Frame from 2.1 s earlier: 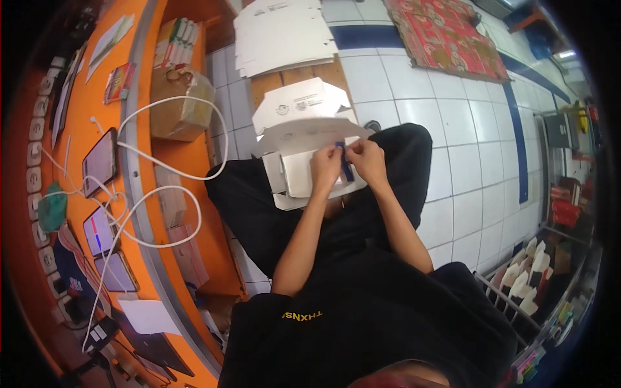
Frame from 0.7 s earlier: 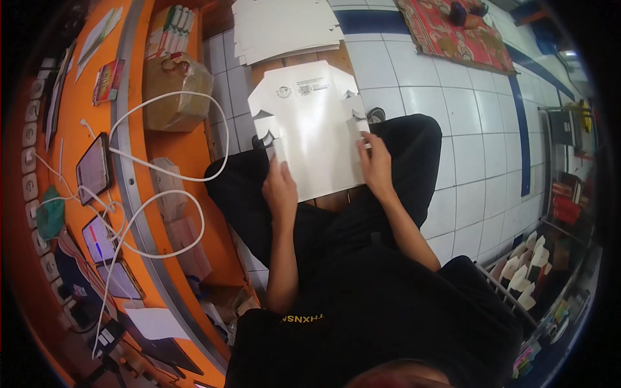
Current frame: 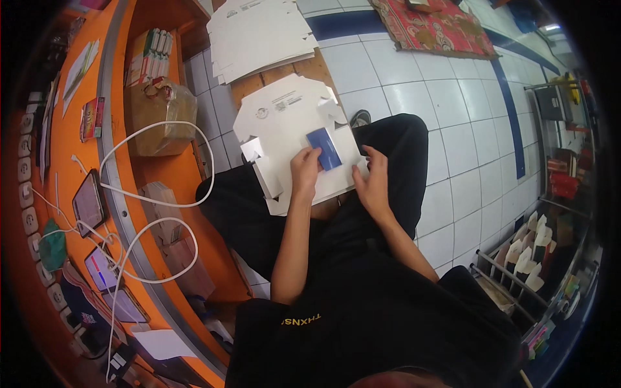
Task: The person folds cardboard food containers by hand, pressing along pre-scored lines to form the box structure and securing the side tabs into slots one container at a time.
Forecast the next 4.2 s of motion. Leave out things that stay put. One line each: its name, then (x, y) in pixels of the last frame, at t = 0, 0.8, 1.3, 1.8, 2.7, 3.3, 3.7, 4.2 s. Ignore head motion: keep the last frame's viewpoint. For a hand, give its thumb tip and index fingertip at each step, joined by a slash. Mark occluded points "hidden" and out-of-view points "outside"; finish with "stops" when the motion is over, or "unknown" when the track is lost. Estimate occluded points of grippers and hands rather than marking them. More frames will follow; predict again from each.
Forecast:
white and blue cardboard food box: (296, 145) (294, 147) (301, 137) (317, 141) (328, 125) (315, 138) (297, 148) (303, 155)
left hand: (320, 149)/(322, 149) (329, 160)/(324, 147) (264, 156)/(268, 149) (286, 141)/(281, 139) (288, 128)/(283, 127) (266, 146)/(264, 148) (269, 158)/(267, 158) (281, 164)/(281, 172)
right hand: (357, 165)/(362, 150) (338, 156)/(340, 149) (344, 155)/(343, 146) (301, 185)/(305, 179) (305, 173)/(310, 163) (286, 178)/(287, 169) (288, 175)/(284, 165) (325, 150)/(333, 138)

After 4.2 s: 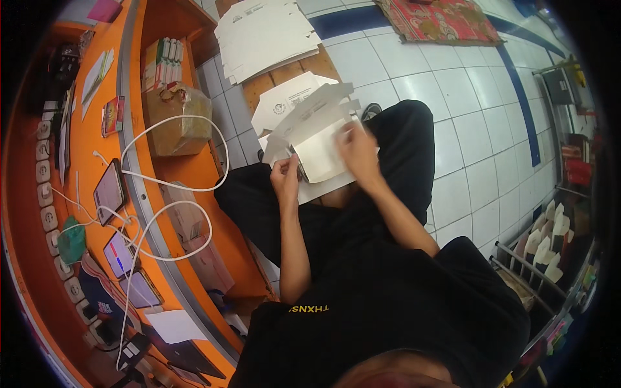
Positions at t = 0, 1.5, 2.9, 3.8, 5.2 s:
white and blue cardboard food box: (315, 139) outside stops
white and blue cardboard food box: (286, 105) (317, 136) (317, 128) (311, 126) (299, 113)
left hand: (296, 153)/(297, 161) (276, 157)/(264, 155) (303, 180)/(293, 162) (344, 136)/(342, 127) (310, 131)/(301, 130)
right hand: (338, 137)/(345, 126) (399, 65)/(407, 66) (341, 158)/(343, 135) (367, 150)/(365, 141) (335, 172)/(334, 161)

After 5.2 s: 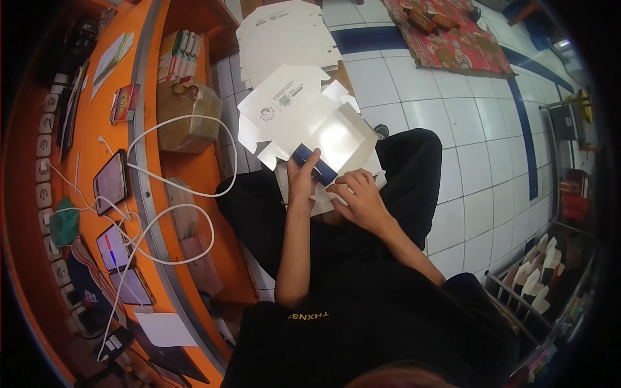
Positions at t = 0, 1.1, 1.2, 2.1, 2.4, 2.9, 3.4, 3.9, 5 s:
white and blue cardboard food box: (310, 134) (324, 149) (325, 149) (316, 156) (317, 161) (333, 134) (403, 29) stops
white and blue cardboard food box: hidden (298, 111) (298, 111) (298, 111) (298, 111) (298, 111) (314, 155) (313, 153) (313, 150)
left hand: (316, 150)/(307, 147) (296, 159)/(296, 160) (298, 163)/(298, 165) (347, 155)/(344, 158) (343, 156)/(346, 156) (324, 158)/(325, 153) (304, 186)/(278, 180) (285, 181)/(282, 176) (346, 157)/(342, 157)
right hand: (338, 194)/(337, 182) (316, 184)/(314, 173) (314, 182)/(312, 168) (358, 146)/(357, 149) (353, 156)/(355, 155) (379, 128)/(374, 125) (360, 171)/(376, 152) (371, 158)/(376, 149) (358, 177)/(362, 159)

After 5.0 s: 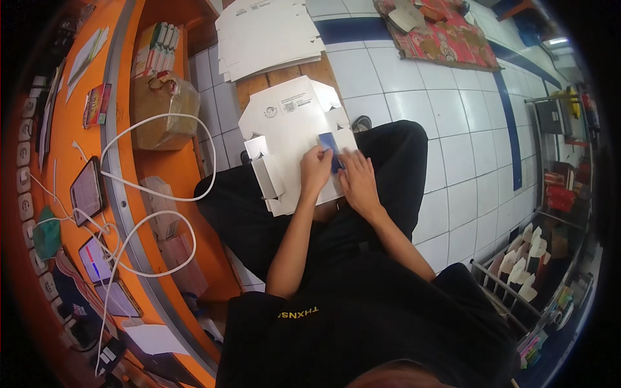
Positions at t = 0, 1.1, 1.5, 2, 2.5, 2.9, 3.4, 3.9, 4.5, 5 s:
white and blue cardboard food box: (296, 145) (295, 143) (289, 146) (289, 134) (297, 130) (308, 139) (317, 149) (318, 145) (304, 158) (398, 33)
white and blue cardboard food box: hidden hidden hidden hidden hidden hidden (291, 110) (291, 110) (291, 110) (315, 148)
left hand: (328, 150)/(325, 150) (259, 160)/(257, 158) (294, 160)/(288, 154) (301, 153)/(296, 152) (298, 154)/(302, 154) (268, 148)/(273, 148) (287, 163)/(287, 163) (304, 161)/(293, 168) (329, 152)/(335, 156) (255, 166)/(254, 159)
right hand: (342, 171)/(346, 153) (353, 158)/(354, 151) (345, 169)/(348, 151) (319, 174)/(325, 173) (315, 180)/(319, 178) (310, 186)/(313, 180) (293, 180)/(291, 166) (348, 123)/(352, 121) (333, 150)/(337, 150) (422, 72)/(409, 75)

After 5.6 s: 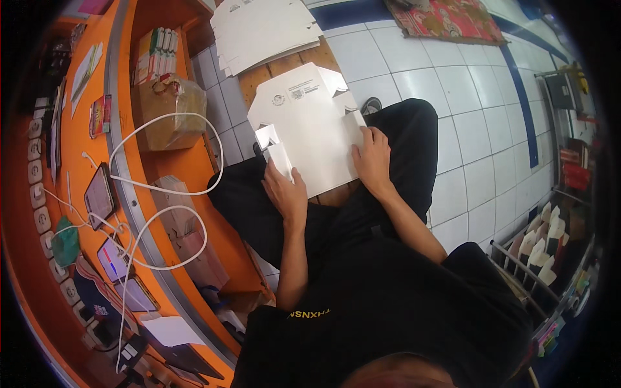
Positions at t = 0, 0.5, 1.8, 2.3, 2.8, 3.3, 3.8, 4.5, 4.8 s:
white and blue cardboard food box: (310, 134) (313, 130) (310, 130) (305, 129) (311, 125) (298, 121) (296, 113) (309, 121) (320, 122)
left hand: (290, 169)/(267, 159) (286, 168)/(269, 162) (334, 136)/(333, 135) (342, 135)/(334, 124) (323, 144)/(320, 128) (300, 145)/(294, 135) (303, 134)/(296, 130) (275, 132)/(282, 132) (288, 140)/(290, 142)
right hand: (355, 144)/(364, 126) (367, 128)/(366, 122) (361, 158)/(369, 128) (361, 152)/(357, 142) (357, 140)/(358, 133) (361, 139)/(363, 125) (327, 169)/(331, 165) (321, 170)/(324, 164) (312, 167)/(311, 153)

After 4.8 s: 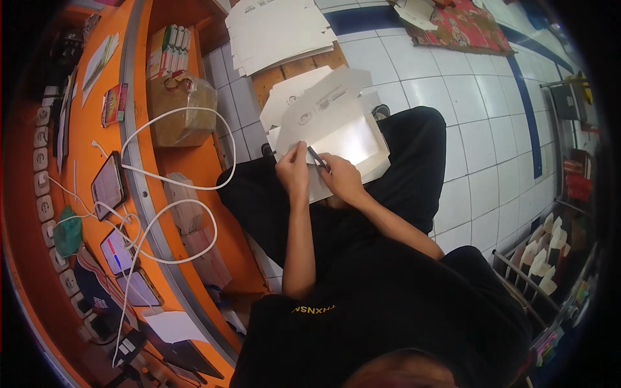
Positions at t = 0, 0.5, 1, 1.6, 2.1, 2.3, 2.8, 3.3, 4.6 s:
white and blue cardboard food box: (332, 126) (337, 137) (330, 136) (321, 141) (319, 143) (349, 121) (415, 9) stops
white and blue cardboard food box: (289, 97) (289, 97) (289, 97) (289, 97) (289, 97) (289, 97) (316, 138) (321, 137) (325, 133)
left hand: (300, 142)/(301, 145) (308, 150)/(307, 149) (307, 153)/(306, 157) (352, 141)/(351, 142) (345, 137)/(351, 139) (326, 139)/(332, 135) (301, 170)/(274, 168) (301, 171)/(286, 160) (346, 142)/(342, 143)
right hand: (323, 170)/(322, 156) (317, 166)/(313, 149) (355, 130)/(359, 118) (360, 124)/(361, 125) (353, 141)/(352, 138) (380, 109)/(374, 108) (360, 149)/(378, 129) (367, 149)/(378, 128) (354, 164)/(365, 137)

